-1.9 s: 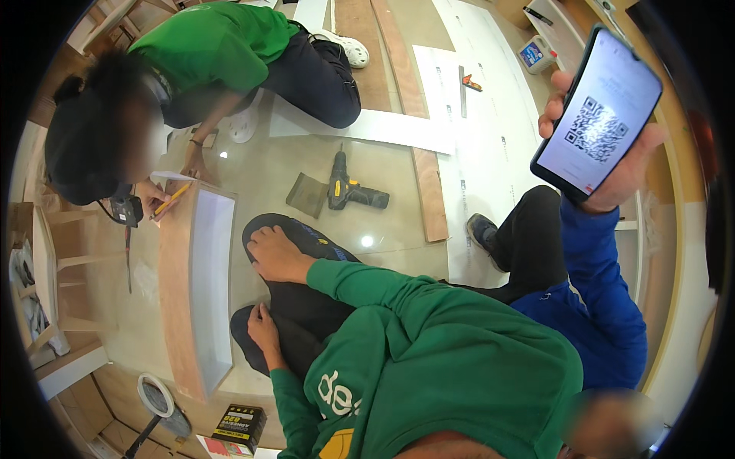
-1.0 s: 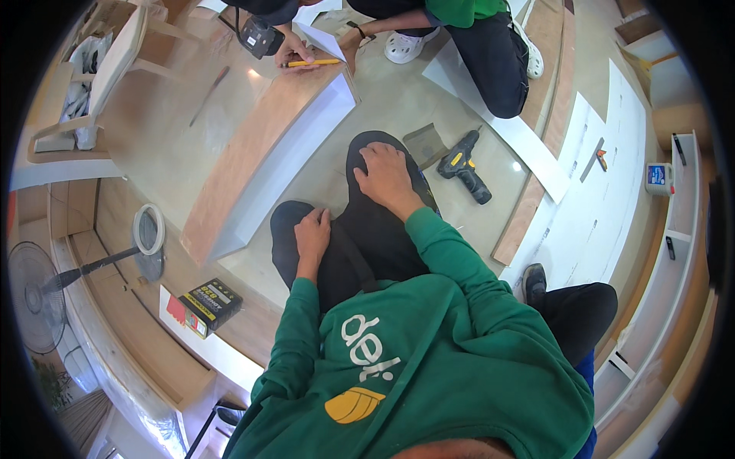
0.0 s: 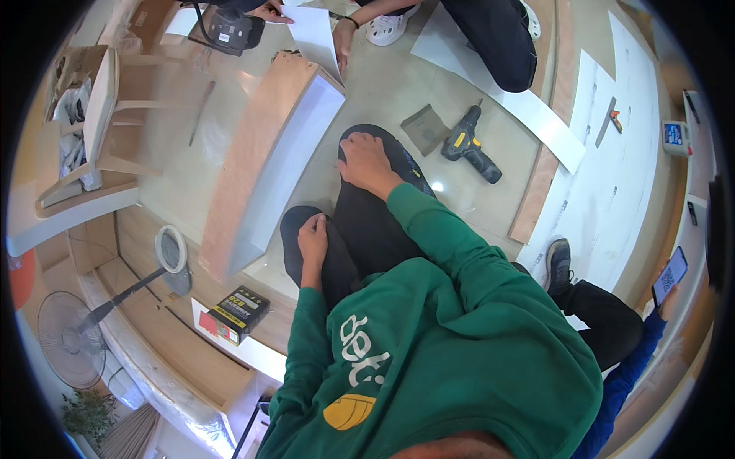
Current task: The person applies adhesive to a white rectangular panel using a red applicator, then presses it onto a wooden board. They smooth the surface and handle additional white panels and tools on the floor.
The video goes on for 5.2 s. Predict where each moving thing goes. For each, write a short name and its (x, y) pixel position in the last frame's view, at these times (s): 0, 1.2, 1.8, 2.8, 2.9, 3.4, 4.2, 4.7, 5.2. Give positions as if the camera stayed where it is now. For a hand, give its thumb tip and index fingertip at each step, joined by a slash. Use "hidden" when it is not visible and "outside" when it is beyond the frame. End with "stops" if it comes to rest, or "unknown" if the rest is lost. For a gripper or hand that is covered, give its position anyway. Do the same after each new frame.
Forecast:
plywood drawer box with white lining: (270, 166) (260, 141) (186, 123) (211, 171) (220, 168) (224, 174) stops
short white laminate panel: (315, 37) outside outside (103, 310) (101, 313) (92, 297) (95, 247) (98, 242) (103, 242)
left hand: (322, 215)/(321, 215) (223, 156)/(234, 142) (146, 237)/(133, 218) (188, 278)/(179, 231) (189, 284)/(180, 233) (174, 365)/(136, 347) (143, 320)/(101, 269) (145, 328)/(102, 276) (144, 329)/(101, 281)
right hand: (342, 162)/(347, 150) (378, 30)/(400, 13) (347, 1)/outside (111, 226)/(96, 244) (113, 218)/(95, 233) (121, 184)/(93, 181) (99, 137)/(102, 114) (95, 152)/(97, 121) (97, 149)/(102, 125)

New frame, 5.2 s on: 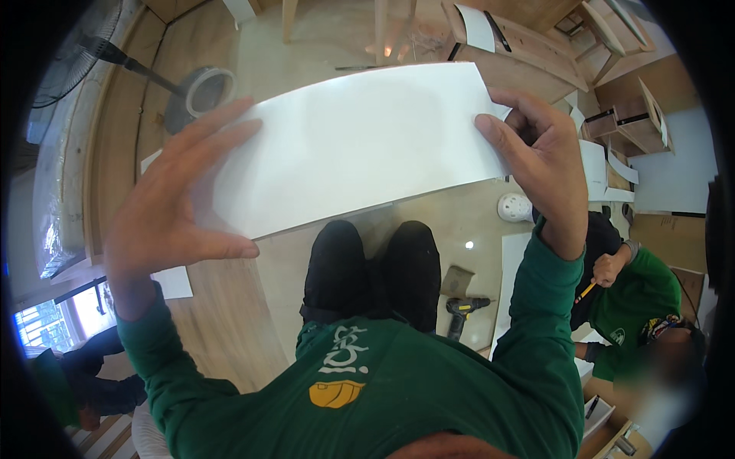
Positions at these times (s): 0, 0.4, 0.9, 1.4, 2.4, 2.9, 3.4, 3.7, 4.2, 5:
short white laminate panel: (350, 143) (329, 153) (326, 171) (326, 174) (321, 141) (308, 143) (322, 142) (324, 147) (349, 145) (368, 141)
left hand: (250, 258)/(251, 128) (251, 265)/(243, 121) (258, 277)/(231, 128) (260, 265)/(229, 133) (254, 225)/(232, 106) (254, 206)/(235, 97) (256, 233)/(245, 138) (258, 239)/(250, 155) (255, 260)/(246, 174) (252, 249)/(245, 157)
right hand: (483, 126)/(491, 105) (490, 131)/(498, 107) (504, 145)/(511, 123) (506, 143)/(509, 121) (492, 170)/(490, 125) (489, 167)/(489, 128) (491, 167)/(491, 130) (494, 174)/(496, 136) (487, 197)/(501, 156) (490, 181)/(531, 116)

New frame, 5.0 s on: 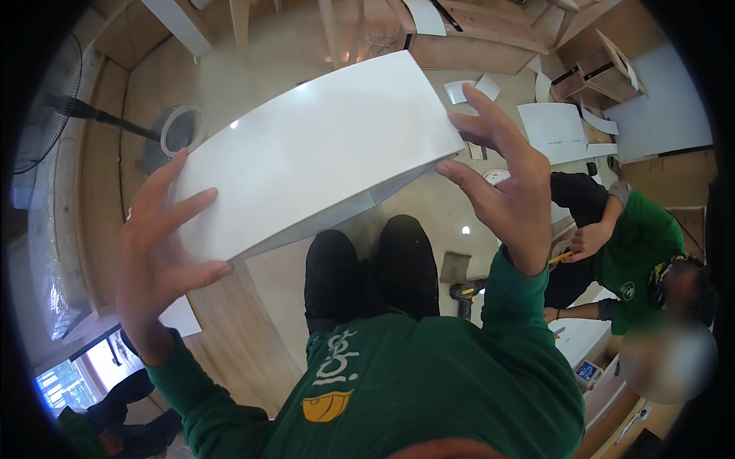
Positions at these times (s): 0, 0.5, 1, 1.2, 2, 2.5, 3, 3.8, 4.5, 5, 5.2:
short white laminate panel: (310, 155) (296, 135) (288, 158) (301, 179) (353, 250) (296, 175) (353, 259) (499, 153) (488, 143) stops
long white laminate strip: hidden hidden hidden hidden hidden hidden hidden (518, 292) (526, 298) (527, 259) (555, 244)
left hand: (230, 276)/(207, 193) (219, 267)/(200, 186) (227, 278)/(195, 175) (242, 293)/(207, 188) (231, 258)/(194, 194) (190, 221)/(169, 163) (188, 318)/(185, 283) (352, 285)/(349, 268) (304, 294)/(297, 284) (323, 283)/(316, 273) (347, 281)/(345, 270)
right hand: (444, 164)/(470, 90) (427, 157)/(452, 106) (425, 158)/(442, 129) (442, 149)/(454, 132) (449, 145)/(469, 98) (429, 129)/(436, 93) (497, 302)/(497, 263) (495, 202)/(492, 197) (487, 272)/(512, 256) (510, 268)/(516, 259) (544, 266)/(545, 264)

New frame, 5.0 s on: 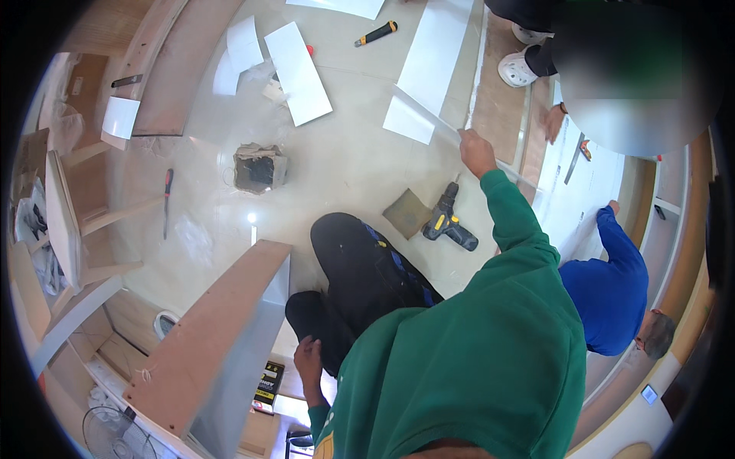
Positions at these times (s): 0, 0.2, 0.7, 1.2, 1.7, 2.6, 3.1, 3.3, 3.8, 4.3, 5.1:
plywood drawer box with white lining: (224, 350) (224, 350) (224, 350) (224, 350) (224, 350) (196, 378) (164, 350) (147, 336) (153, 329) (147, 328) (146, 318)
long white laminate strip: (459, 138) (462, 108) (481, 222) outside (341, 320) (363, 233) (371, 200) (381, 182) (397, 171) (412, 145) (413, 162)
left hand: (318, 343)/(310, 338) (327, 332)/(319, 324) (351, 317)/(340, 303) (336, 334)/(304, 315) (300, 342)/(278, 332) (196, 449)/(171, 419) (139, 426)/(126, 411) (122, 412)/(113, 400) (112, 382)/(103, 369) (105, 373)/(98, 363) (110, 385)/(107, 363)
right hand: (461, 143)/(458, 127) (489, 122)/(488, 115) (522, 112)/(498, 96) (512, 333)/(456, 280) (359, 254)/(351, 239) (418, 185)/(407, 172) (427, 174)/(420, 166) (425, 162)/(419, 157) (445, 151)/(441, 145) (454, 127)/(449, 119) (474, 173)/(466, 164)

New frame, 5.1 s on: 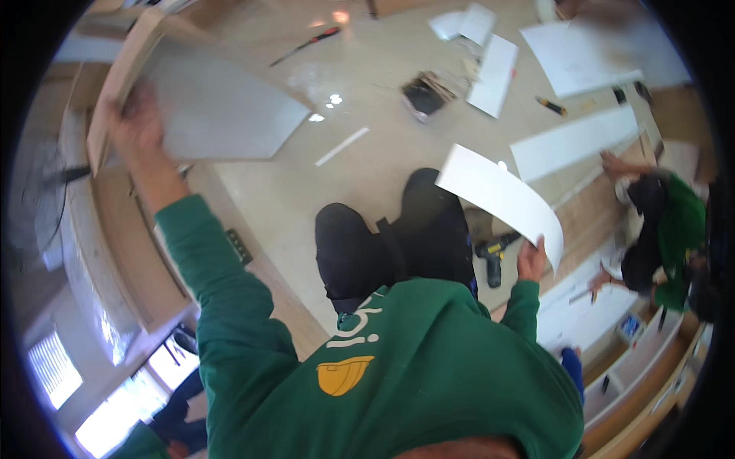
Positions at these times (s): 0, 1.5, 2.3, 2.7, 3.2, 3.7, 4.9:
plywood drawer box with white lining: (201, 98) (203, 103) (203, 103) (203, 103) (203, 103) (203, 103) (268, 136)
long white laminate strip: (511, 197) (570, 222) (541, 242) (581, 221) stops
left hand: (107, 103)/(126, 87) (352, 240)/(346, 231) (346, 244)/(339, 234) (346, 245)/(340, 236) (350, 234)/(343, 229) (321, 215)/(333, 207) (185, 225)/(186, 203)
right hand: (541, 238)/(538, 229) (593, 240)/(589, 231) (581, 249)/(577, 243) (598, 242)/(597, 246) (497, 211)/(498, 207) (237, 136)/(237, 122) (386, 64)/(351, 55)

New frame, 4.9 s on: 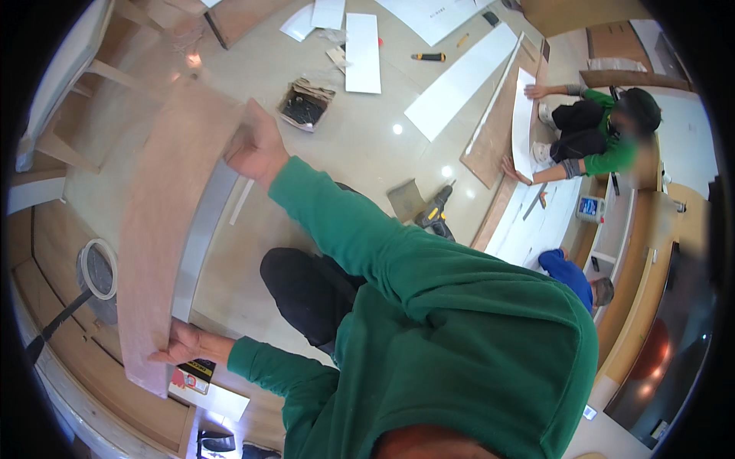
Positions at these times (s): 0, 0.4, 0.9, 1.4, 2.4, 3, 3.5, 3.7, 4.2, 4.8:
plywood drawer box with white lining: (172, 229) (211, 198) (222, 213) (213, 206) (222, 254) stops
long white laminate strip: (523, 124) (523, 124) (523, 124) (531, 120) (375, 373) (179, 303) (171, 293) (186, 258) (192, 246) (178, 283)
left hand: (149, 353)/(137, 330) (174, 299)/(168, 281) (183, 294)/(183, 279) (192, 265)/(197, 263) (289, 322)/(279, 310) (169, 317)/(167, 318) (163, 314)/(160, 319) (168, 317)/(167, 319) (171, 318)/(168, 316) (169, 314)/(165, 312)
right hand: (253, 95)/(214, 103) (292, 98)/(264, 102) (443, 161)/(450, 158) (484, 172)/(497, 159) (397, 174)/(389, 157) (275, 139)/(277, 140) (271, 152)/(276, 154) (264, 160)/(268, 166) (266, 150)/(273, 154) (270, 151)/(279, 157)

